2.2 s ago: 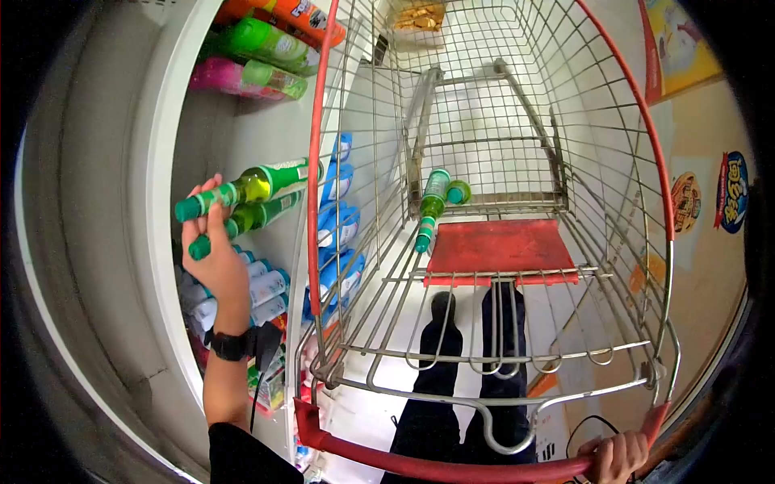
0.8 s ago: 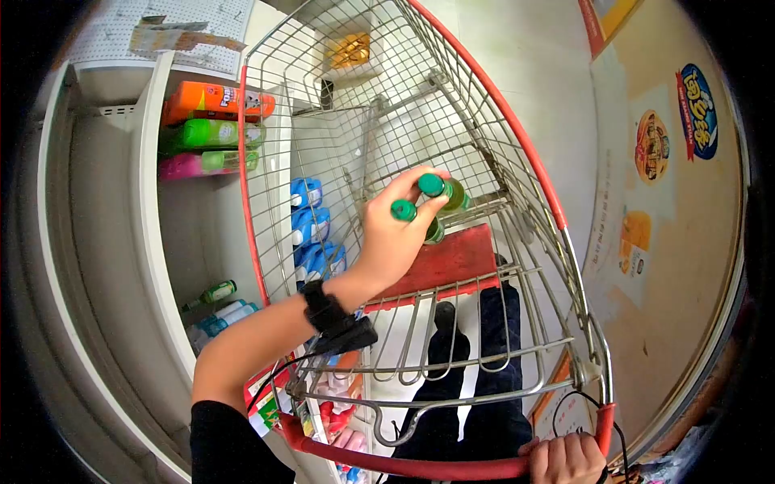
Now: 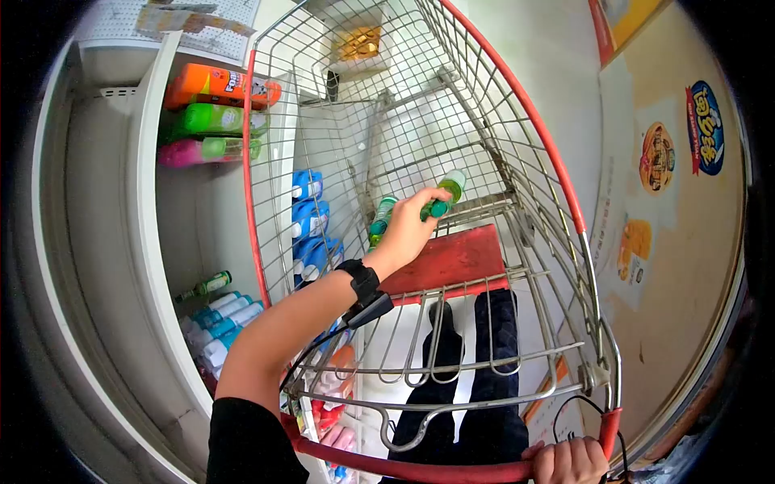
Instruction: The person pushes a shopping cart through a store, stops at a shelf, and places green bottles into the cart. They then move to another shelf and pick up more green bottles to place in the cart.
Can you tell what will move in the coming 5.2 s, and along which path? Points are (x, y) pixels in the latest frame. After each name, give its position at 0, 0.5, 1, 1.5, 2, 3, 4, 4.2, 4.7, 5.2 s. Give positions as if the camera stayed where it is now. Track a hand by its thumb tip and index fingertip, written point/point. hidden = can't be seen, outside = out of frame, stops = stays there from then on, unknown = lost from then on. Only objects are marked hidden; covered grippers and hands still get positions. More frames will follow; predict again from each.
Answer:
wire shopping cart with red handle: (424, 230) (418, 240) (373, 249) (361, 249) (377, 235) (369, 238) (471, 229) (478, 221) (465, 204) (418, 182)
pair of green long-neck bottles: (440, 202) (447, 220) (440, 219) stops
green long-neck bottle: (206, 287) (206, 287) (206, 287) (206, 280) (209, 280) (228, 265) (468, 239) (486, 222) (481, 226) (484, 218)
left hand: (437, 215)/(446, 197) (437, 249)/(446, 236) (208, 274)/(210, 265) (212, 287)/(203, 278) (204, 289)/(196, 280) (223, 282)/(215, 277) (456, 280)/(475, 280) (487, 252)/(495, 251) (486, 235)/(496, 233) (245, 143)/(250, 137)
right hand: (550, 441)/(559, 457) (544, 444)/(553, 458) (531, 442)/(539, 448) (480, 457)/(523, 448) (490, 454)/(535, 450) (513, 434)/(525, 454) (552, 436)/(555, 450) (554, 433)/(557, 446) (547, 431)/(552, 445) (532, 434)/(535, 455)

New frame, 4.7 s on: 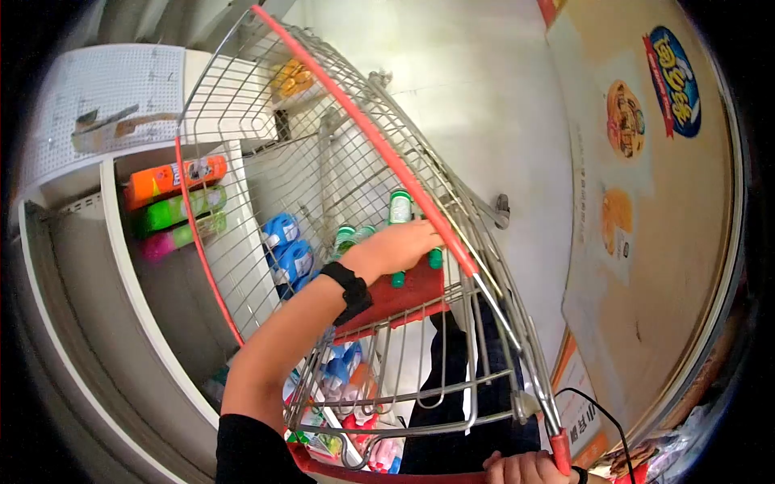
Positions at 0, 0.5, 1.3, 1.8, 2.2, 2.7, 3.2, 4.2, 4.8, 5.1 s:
wire shopping cart with red handle: (357, 254) (313, 244) (291, 264) (282, 271) (278, 284) (269, 320) (241, 400) (241, 400) (256, 346) (249, 349)
small pale green bottle: (200, 230) (200, 230) (199, 231) (196, 285) (207, 382) (207, 430) (223, 417) (245, 366) (283, 305) (295, 307)
left hand: (427, 251)/(438, 245) (184, 245)/(186, 238) (189, 234)/(174, 236) (184, 301)/(169, 297) (200, 412)/(183, 408) (195, 470)/(171, 460) (205, 457)/(175, 446) (217, 397)/(192, 387) (275, 333)/(252, 324) (285, 336)/(274, 324)
right hand: (504, 453)/(518, 464) (489, 457)/(501, 474) (473, 465)/(480, 476) (491, 467)/(496, 476) (486, 472)/(498, 474) outside/(468, 480) unknown

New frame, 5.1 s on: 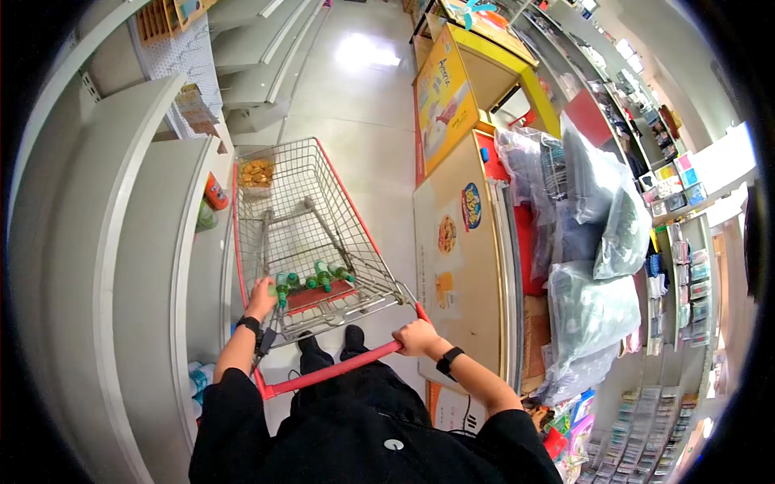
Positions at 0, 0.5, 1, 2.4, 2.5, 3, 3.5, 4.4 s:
wire shopping cart with red handle: (309, 254) (311, 256) (320, 254) (379, 317) (382, 325) (393, 375) (395, 392) (377, 481)
pair of green long-neck bottles: (318, 278) (318, 278) (318, 279) (361, 314) (363, 319) (372, 350) (375, 360) (358, 432)
green long-neck bottle: (341, 273) (341, 273) (340, 272) (382, 324) (384, 330) (393, 358) (397, 368) (381, 428)
small pale green bottle: (272, 289) (280, 296) (290, 303) (332, 347) (334, 357) (343, 406) (349, 428) outside
left hand: (274, 295)/(272, 284) (287, 318)/(282, 308) (314, 396)/(303, 369) (289, 390)/(288, 385) (290, 396)/(290, 391) (309, 432)/(307, 429) (313, 449)/(309, 444) outside
right hand: (399, 348)/(405, 341) (398, 348)/(403, 341) (398, 346)/(406, 340) (393, 423)/(402, 423) (394, 431)/(403, 430) (409, 463)/(418, 456) (413, 468)/(419, 467) outside

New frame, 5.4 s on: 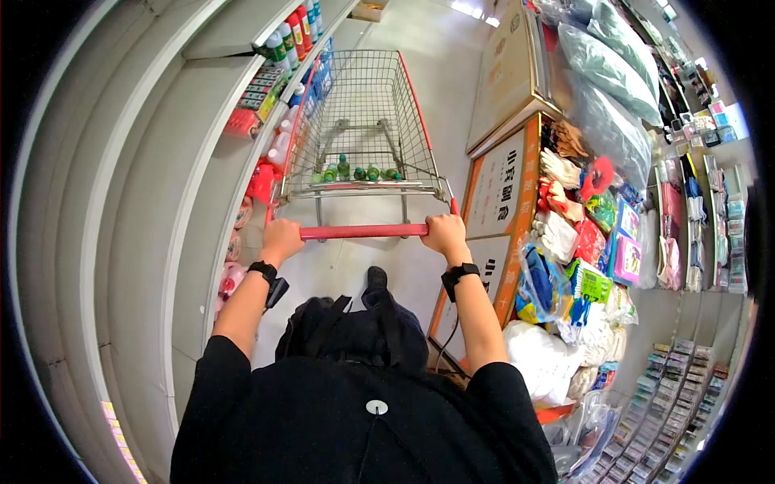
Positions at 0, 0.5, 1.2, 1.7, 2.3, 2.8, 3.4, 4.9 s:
wire shopping cart with red handle: (360, 145) (299, 238) (283, 376) (272, 437) outside outside outside outside
pair of green long-neck bottles: (367, 173) (305, 267) (297, 394) (279, 447) outside outside outside outside
green long-neck bottle: (391, 174) (329, 272) (318, 398) (297, 454) outside outside outside outside
small pale green bottle: (317, 177) (259, 263) (255, 389) (244, 437) outside outside outside outside
left hand: (299, 236)/(295, 234) (256, 318)/(254, 316) (256, 417)/(252, 413) (249, 454)/(243, 451) outside outside outside outside
right hand: (425, 230)/(431, 230) (377, 332)/(383, 330) (355, 430)/(361, 428) (330, 478)/(336, 477) outside outside outside outside

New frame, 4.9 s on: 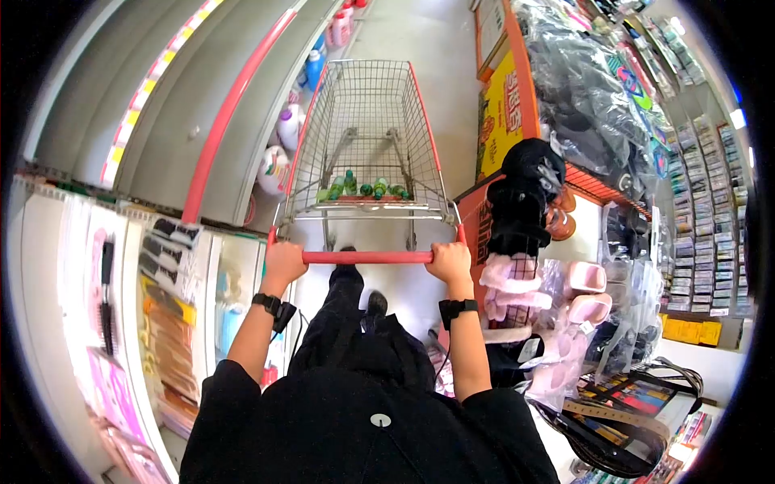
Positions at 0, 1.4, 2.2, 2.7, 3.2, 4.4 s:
wire shopping cart with red handle: (366, 157) (323, 354) (330, 441) (335, 472) outside outside
pair of green long-neck bottles: (373, 189) (334, 371) (336, 449) (341, 478) outside outside
green long-neck bottle: (398, 191) (357, 372) (355, 452) (360, 479) outside outside
small pale green bottle: (323, 195) (290, 376) (296, 449) (307, 479) outside outside
left hand: (302, 258)/(297, 257) (286, 411)/(283, 408) (284, 466)/(280, 463) outside/(286, 483) outside outside
right hand: (432, 257)/(437, 256) (394, 409)/(400, 407) (373, 480)/(377, 477) outside outside outside

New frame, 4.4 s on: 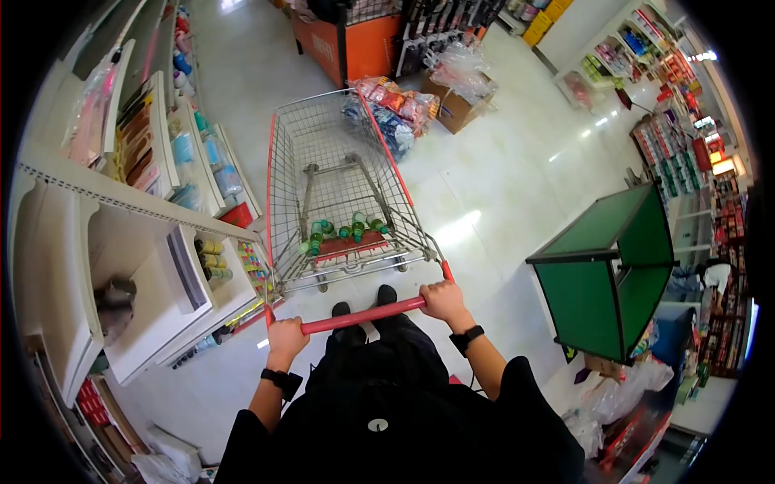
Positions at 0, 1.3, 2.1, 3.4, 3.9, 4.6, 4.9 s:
wire shopping cart with red handle: (339, 203) (523, 238) (587, 185) (635, 134) (645, 126) (653, 116) (656, 113)
pair of green long-neck bottles: (351, 229) (511, 261) (577, 200) (631, 140) (643, 131) (652, 121) (654, 116)
green long-neck bottle: (377, 225) (524, 275) (587, 214) (636, 150) (647, 139) (655, 127) (658, 122)
small pale green bottle: (305, 246) (481, 235) (558, 175) (622, 122) (635, 116) (645, 108) (647, 104)
left hand: (304, 329)/(297, 329) (421, 275)/(420, 272) (534, 198)/(532, 195) (608, 121)/(607, 120) (625, 115)/(624, 114) (638, 108)/(637, 107) (643, 106)/(641, 105)
right hand: (422, 298)/(428, 296) (502, 343)/(505, 346) (579, 267)/(581, 269) (634, 173)/(636, 175) (647, 158)/(648, 160) (657, 142)/(658, 144) (660, 137)/(661, 139)

